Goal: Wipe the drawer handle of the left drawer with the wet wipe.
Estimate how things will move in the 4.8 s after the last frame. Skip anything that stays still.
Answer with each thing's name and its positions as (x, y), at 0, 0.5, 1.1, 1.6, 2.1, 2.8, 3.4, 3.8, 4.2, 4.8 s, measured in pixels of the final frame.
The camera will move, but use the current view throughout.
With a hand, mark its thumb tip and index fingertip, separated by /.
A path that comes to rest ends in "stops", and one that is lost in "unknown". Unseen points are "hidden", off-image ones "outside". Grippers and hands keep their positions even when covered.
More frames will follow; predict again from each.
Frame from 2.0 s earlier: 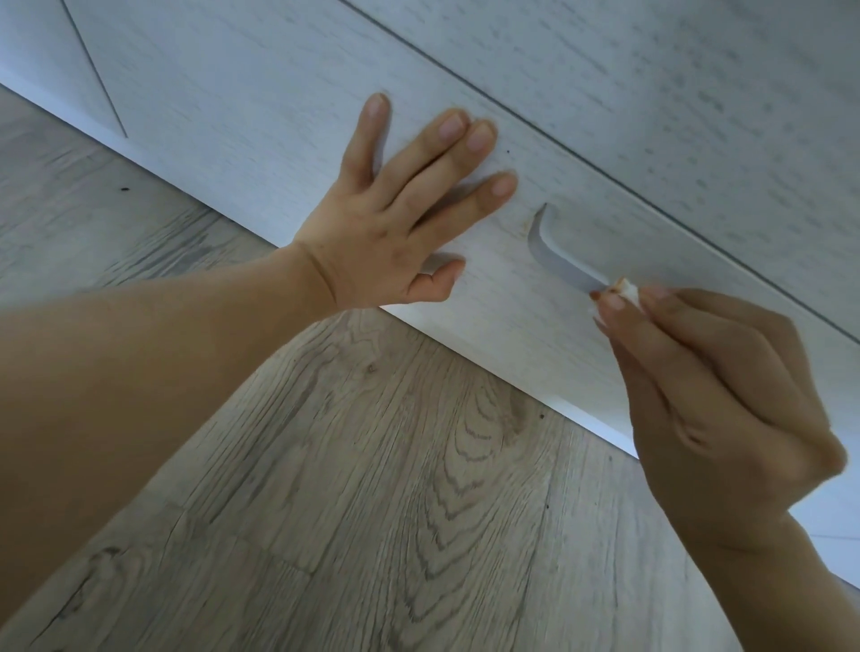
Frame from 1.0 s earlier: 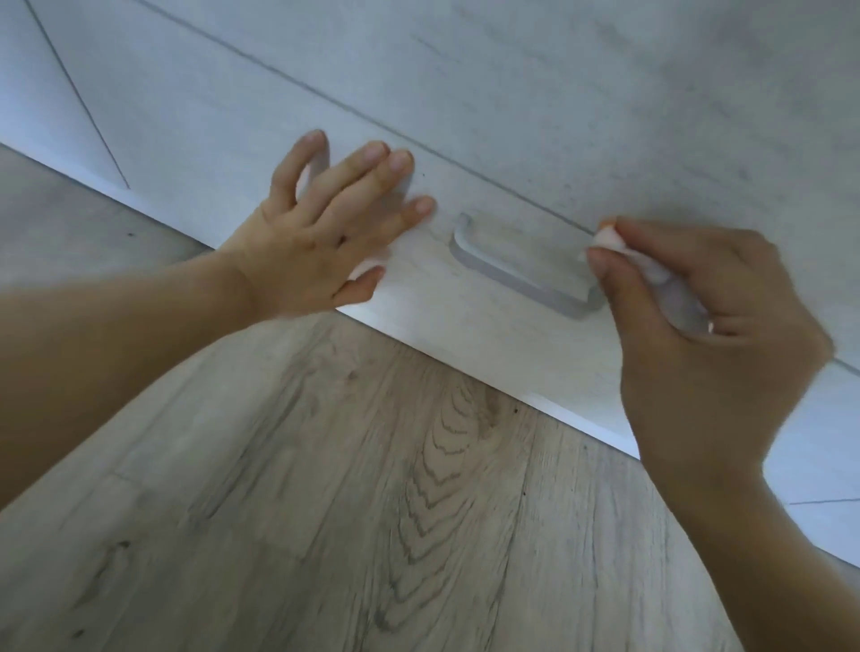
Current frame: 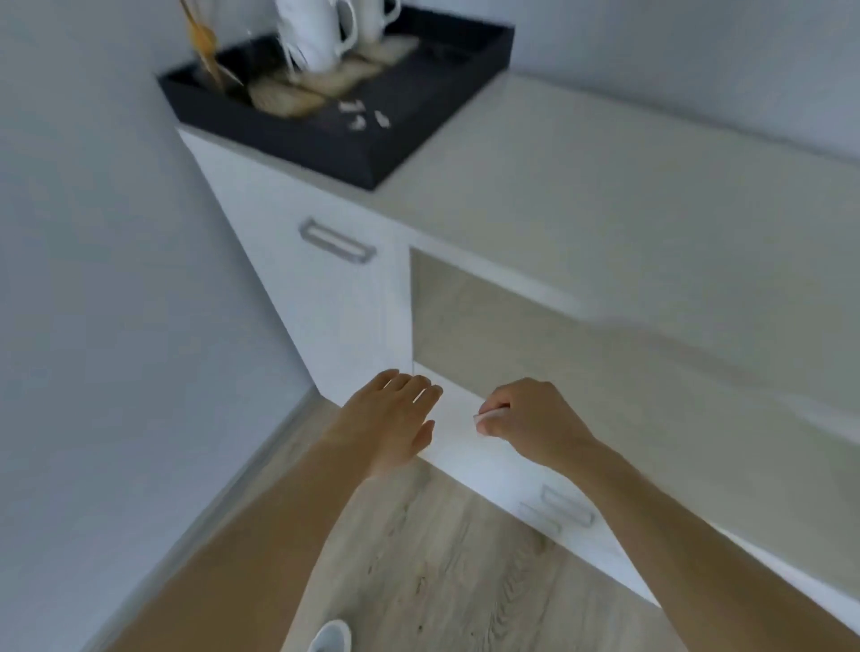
white wet wipe: (492, 414) (320, 274) (369, 250) (370, 259) (372, 259) (372, 264) (364, 263) (357, 260) (350, 251) (360, 264)
left hand: (439, 410)/(449, 368) (292, 248)/(303, 191) (335, 238)/(316, 185) (350, 234)/(316, 183) (354, 227)/(310, 178) stops
right hand: (484, 427)/(490, 428) (301, 271)/(303, 272) (359, 241)/(357, 236) (367, 252)/(368, 239) (367, 259)/(377, 246) (365, 266)/(383, 251) (365, 268)/(374, 254) (360, 257)/(362, 250) (354, 250)/(352, 239) (352, 254)/(365, 244)

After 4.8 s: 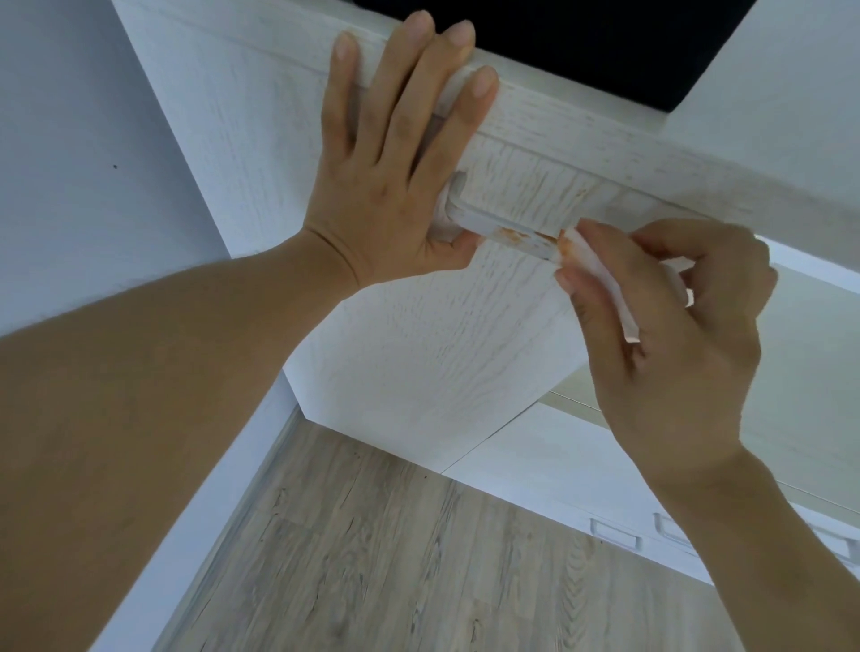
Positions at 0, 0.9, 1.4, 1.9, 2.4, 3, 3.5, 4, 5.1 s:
white wet wipe: (598, 272) (555, 244) (553, 249) (525, 239) (522, 241) (524, 237) (521, 238) (548, 265) (508, 249)
left hand: (503, 187)/(464, 64) (507, 185)/(466, 64) (506, 179)/(458, 62) (513, 184)/(457, 64) (513, 184)/(463, 61) (514, 184)/(471, 58) (516, 186)/(478, 64) (497, 184)/(483, 41) (434, 220)/(427, 105)
right hand: (590, 251)/(598, 228) (564, 239)/(560, 232) (568, 246)/(564, 230) (530, 231)/(539, 218) (527, 238)/(533, 217) (523, 232)/(529, 208) (516, 228)/(523, 209) (529, 239)/(532, 220) (478, 210)/(488, 194)

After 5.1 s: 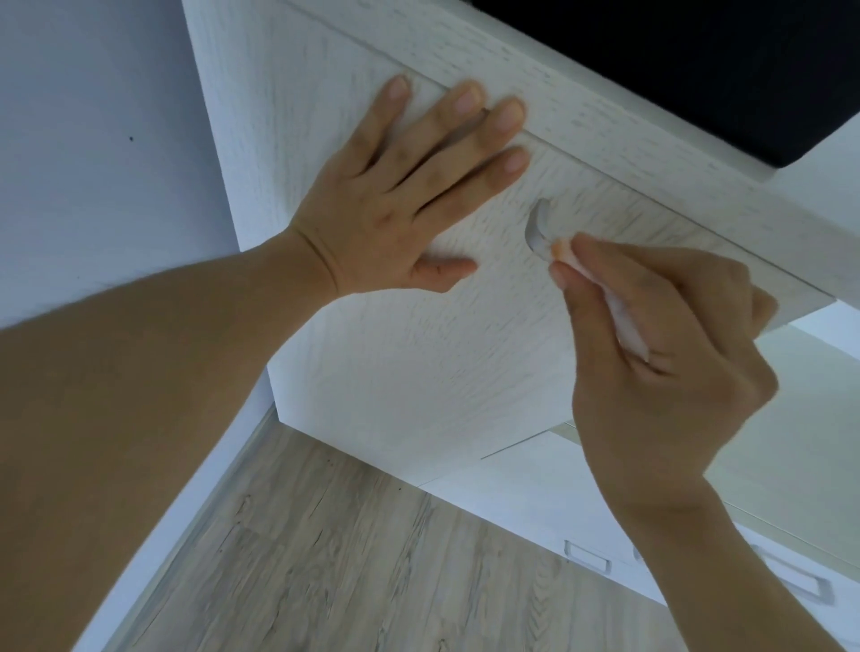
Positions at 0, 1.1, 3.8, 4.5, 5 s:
white wet wipe: (602, 292) hidden hidden (725, 301) (668, 362)

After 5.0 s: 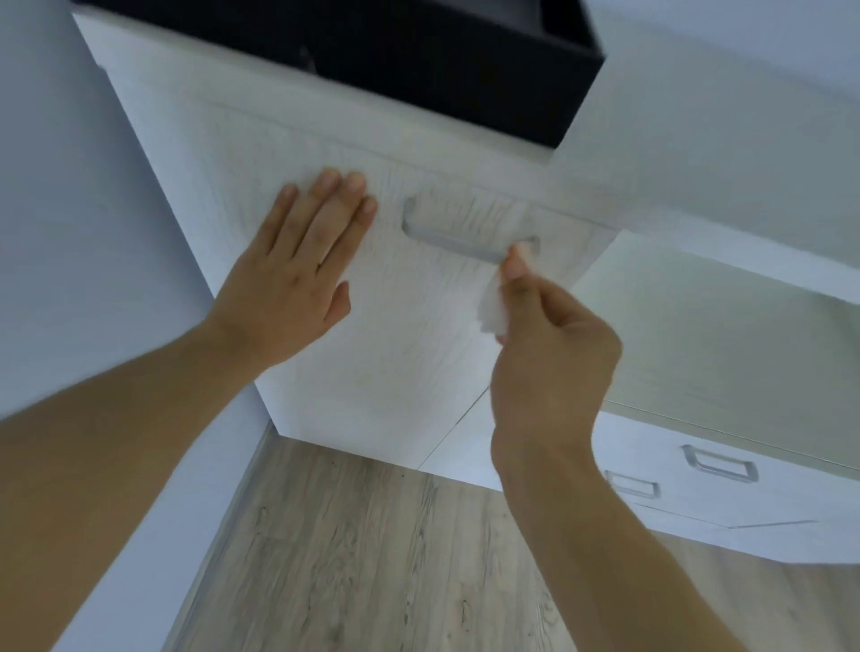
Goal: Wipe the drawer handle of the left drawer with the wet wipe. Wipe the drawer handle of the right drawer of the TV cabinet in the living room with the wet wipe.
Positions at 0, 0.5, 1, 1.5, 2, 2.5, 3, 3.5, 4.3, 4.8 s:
white wet wipe: (500, 296) (520, 46) hidden hidden hidden hidden hidden hidden hidden hidden
left hand: (336, 267)/(356, 189) (289, 182)/(287, 51) unknown
right hand: (515, 255)/(492, 296) outside/(472, 36) unknown

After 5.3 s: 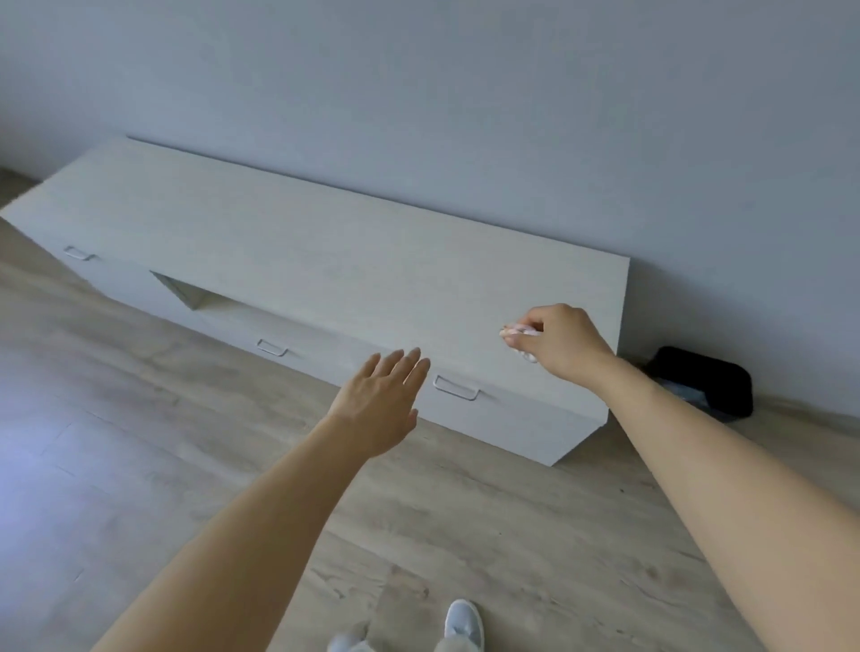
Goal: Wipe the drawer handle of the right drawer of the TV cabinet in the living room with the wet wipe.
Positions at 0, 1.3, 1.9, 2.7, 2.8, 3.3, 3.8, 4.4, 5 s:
white wet wipe: (521, 335) (477, 393) (476, 401) (479, 404) (480, 404) (482, 400) (470, 400) stops
left hand: (420, 400)/(427, 346) (445, 382)/(426, 361) stops
right hand: (508, 332)/(517, 345) (471, 390)/(471, 384) (480, 399)/(475, 391) (473, 401)/(478, 391) (476, 403)/(481, 391) (479, 398)/(480, 390) (469, 396)/(470, 393) stops

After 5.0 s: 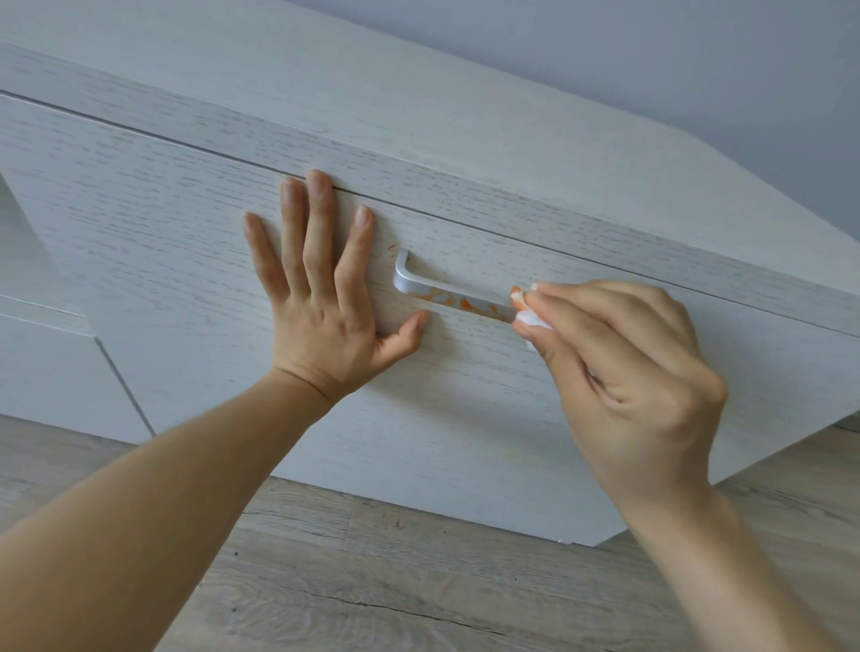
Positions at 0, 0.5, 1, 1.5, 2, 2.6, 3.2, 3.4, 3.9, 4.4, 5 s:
white wet wipe: (529, 316) (508, 314) (520, 316) (514, 316) (484, 305) (451, 291) (452, 295) (485, 294) (439, 293) (466, 290) (417, 289)
left hand: (430, 290)/(354, 194) (430, 293)/(359, 193) (429, 296)/(359, 194) (429, 295)/(364, 195) (410, 306)/(372, 221) (402, 314)/(377, 233) (401, 311)/(377, 230) (401, 311)/(376, 232) (400, 313)/(378, 231) (382, 321)/(374, 245) (379, 321)/(371, 245)
right hand: (538, 304)/(532, 294) (522, 304)/(519, 290) (526, 308)/(527, 290) (515, 299)/(515, 285) (484, 290)/(483, 274) (458, 274)/(457, 269) (455, 279)/(458, 272) (472, 277)/(473, 269) (440, 276)/(442, 263) (453, 267)/(460, 251) (392, 257)/(404, 261)

